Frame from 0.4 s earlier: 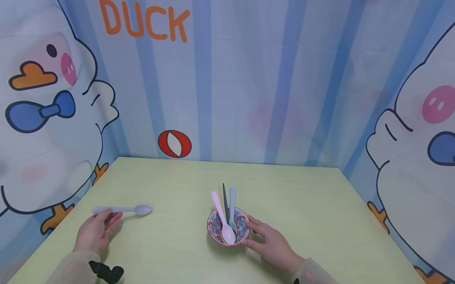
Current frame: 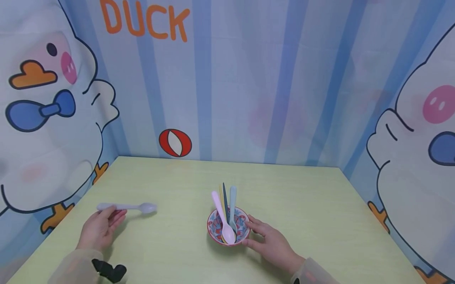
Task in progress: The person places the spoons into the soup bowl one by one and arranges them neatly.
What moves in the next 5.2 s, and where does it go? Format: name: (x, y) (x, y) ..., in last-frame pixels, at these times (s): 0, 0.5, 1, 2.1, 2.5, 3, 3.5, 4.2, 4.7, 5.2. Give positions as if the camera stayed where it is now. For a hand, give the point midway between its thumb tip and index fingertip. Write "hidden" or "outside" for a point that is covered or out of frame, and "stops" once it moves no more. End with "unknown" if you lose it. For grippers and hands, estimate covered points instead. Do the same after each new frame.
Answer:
lavender plastic spoon: (129, 207) (140, 202) (154, 197) (189, 199) (197, 202) (206, 206) (212, 210) (216, 218) (218, 220) (219, 221)
left hand: (123, 199) (134, 192) (147, 185) (182, 184) (189, 187) (198, 190) (204, 192) (208, 198) (210, 201) (211, 201)

